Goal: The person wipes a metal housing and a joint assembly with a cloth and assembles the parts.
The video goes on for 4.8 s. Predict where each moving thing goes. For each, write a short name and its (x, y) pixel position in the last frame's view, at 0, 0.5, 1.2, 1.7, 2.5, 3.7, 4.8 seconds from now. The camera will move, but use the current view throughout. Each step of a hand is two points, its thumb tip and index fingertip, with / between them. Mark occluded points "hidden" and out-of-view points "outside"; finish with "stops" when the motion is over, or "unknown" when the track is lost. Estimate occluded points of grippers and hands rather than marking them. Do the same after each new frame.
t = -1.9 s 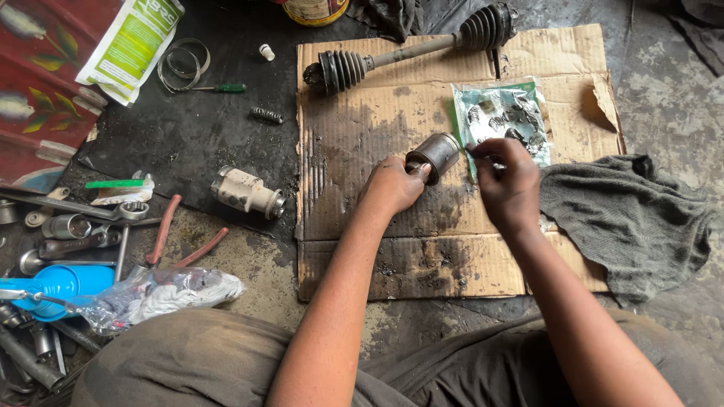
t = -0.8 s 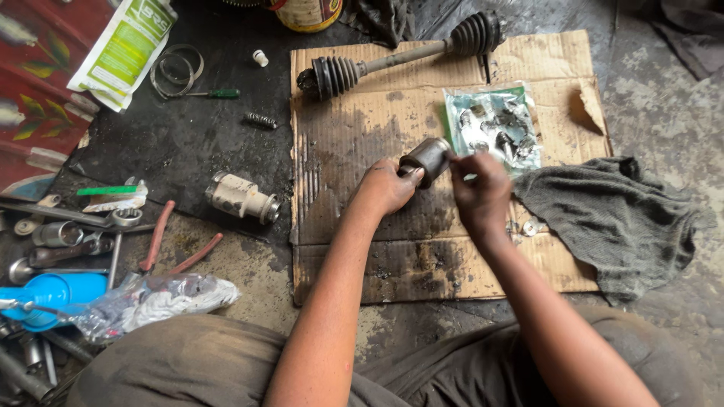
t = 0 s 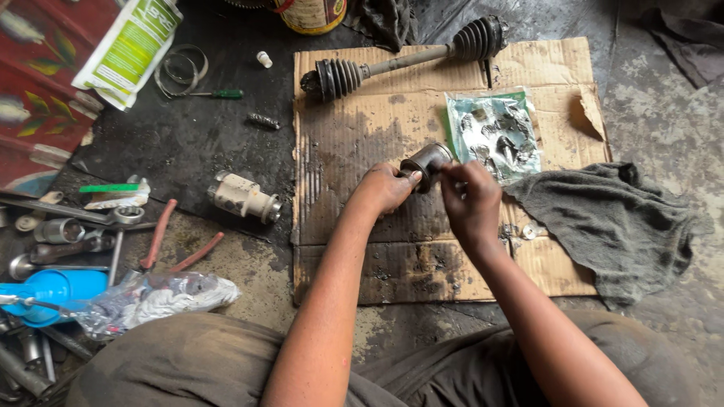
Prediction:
small dark scrap of emery cloth: (443, 167) (447, 162) (450, 161) (452, 160) hidden hidden (502, 138)
left hand: (418, 178)/(402, 191) (421, 178)/(401, 182) (422, 181)/(402, 177) (420, 178)/(403, 175) (422, 175)/(401, 174) (423, 185)/(407, 176) (425, 197)/(407, 182)
right hand: (441, 171)/(443, 177) (445, 163)/(449, 165) (441, 170)/(435, 180) (455, 162)/(448, 175) (433, 173)/(434, 185) (434, 177)/(431, 182) (495, 144)/(489, 157)

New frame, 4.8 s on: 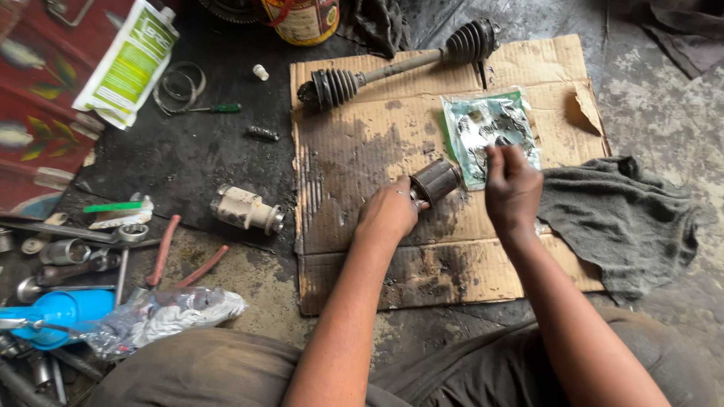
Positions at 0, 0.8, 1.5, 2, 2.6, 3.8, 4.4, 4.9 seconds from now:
dark cylindrical metal joint housing: (434, 182) (429, 178) (431, 178) (428, 178) (428, 178) (422, 175) (421, 167) (431, 181)
small dark scrap of emery cloth: (499, 142) hidden hidden (449, 181) hidden (490, 148) (463, 153) (450, 165)
left hand: (425, 204)/(406, 189) (420, 204)/(391, 174) (403, 218)/(392, 175) (413, 210)/(389, 172) (404, 218)/(392, 172) (408, 206)/(393, 175) (408, 181)/(400, 190) (415, 185)/(405, 198)
right hand: (492, 149)/(487, 162) (443, 184)/(446, 189) (438, 196)/(442, 204) (450, 182)/(452, 192) (437, 182)/(441, 192) (493, 155)/(497, 158) (470, 162)/(471, 163) (456, 168)/(462, 176)

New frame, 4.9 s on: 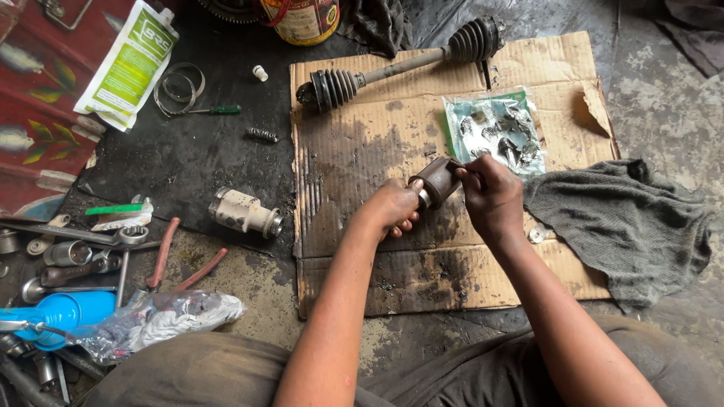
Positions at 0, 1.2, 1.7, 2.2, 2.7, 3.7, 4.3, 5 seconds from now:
small dark scrap of emery cloth: (455, 166) (433, 174) hidden hidden hidden hidden hidden (423, 178)
left hand: (420, 186)/(409, 199) (407, 201)/(398, 182) (403, 200)/(396, 180) (407, 199)/(394, 186) (421, 199)/(397, 181) (409, 207)/(393, 172) (411, 202)/(397, 168) (411, 209)/(400, 178)
right hand: (461, 169)/(468, 177) (437, 179)/(448, 184) (428, 190)/(441, 196) (425, 192)/(439, 199) (428, 193)/(442, 199) (430, 187)/(441, 202) (434, 191)/(443, 203) (426, 185)/(439, 190)

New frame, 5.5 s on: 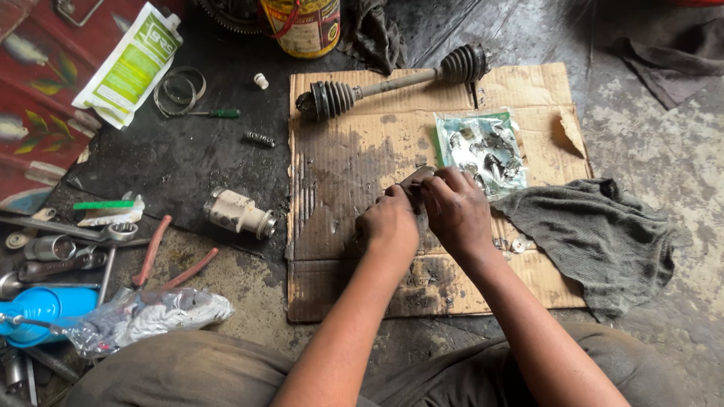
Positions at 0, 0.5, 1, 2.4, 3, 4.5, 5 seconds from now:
left hand: (400, 202)/(390, 182) (407, 214)/(390, 187) (398, 220)/(394, 189) (402, 230)/(393, 184) (400, 217)/(393, 183) (401, 226)/(394, 183) (402, 229)/(393, 185)
right hand: (426, 189)/(428, 185) (425, 194)/(422, 177) (431, 210)/(425, 204) (423, 210)/(426, 190) (430, 190)/(428, 180) (444, 194)/(441, 185) (440, 195)/(431, 184)

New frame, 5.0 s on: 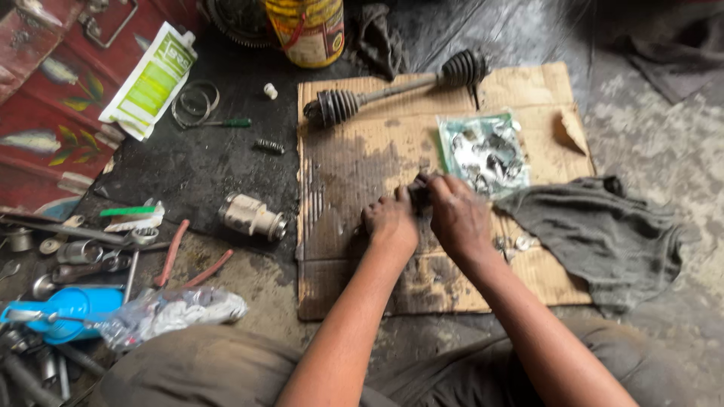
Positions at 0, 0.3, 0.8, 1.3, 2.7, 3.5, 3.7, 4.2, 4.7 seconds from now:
dark cylindrical metal joint housing: (421, 194) (420, 191) (420, 192) (424, 192) (424, 197) (428, 190) (437, 190) (435, 190) (427, 191)
small dark scrap of emery cloth: (422, 180) (425, 173) (425, 172) (425, 170) (430, 165) hidden hidden hidden (439, 167)
left hand: (406, 227)/(397, 184) (415, 214)/(397, 183) (400, 210)/(397, 181) (411, 216)/(396, 185) (406, 227)/(399, 186) (408, 219)/(399, 189) (411, 218)/(405, 184) (416, 220)/(404, 182) (406, 220)/(401, 185)
right hand: (440, 192)/(431, 182) (426, 191)/(425, 184) (437, 202)/(426, 179) (438, 203)/(423, 179) (451, 194)/(428, 168) (439, 200)/(434, 173) (434, 211)/(428, 183) (426, 208)/(427, 180) (441, 189)/(435, 173)

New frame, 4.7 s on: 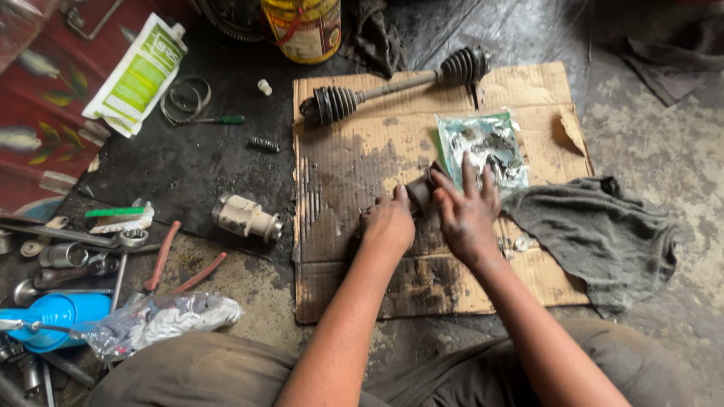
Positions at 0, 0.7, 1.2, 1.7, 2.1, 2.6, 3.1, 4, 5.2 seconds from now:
small dark scrap of emery cloth: (436, 168) (434, 171) (433, 172) (430, 167) (433, 163) (428, 172) (466, 161) (437, 185) (417, 199)
right hand: (438, 190)/(431, 174) (427, 198)/(422, 184) (434, 197)/(434, 179) (427, 196)/(430, 172) (435, 186)/(432, 168) (441, 190)/(440, 174) (469, 169)/(464, 164) (438, 190)/(435, 182) (431, 196)/(420, 191)

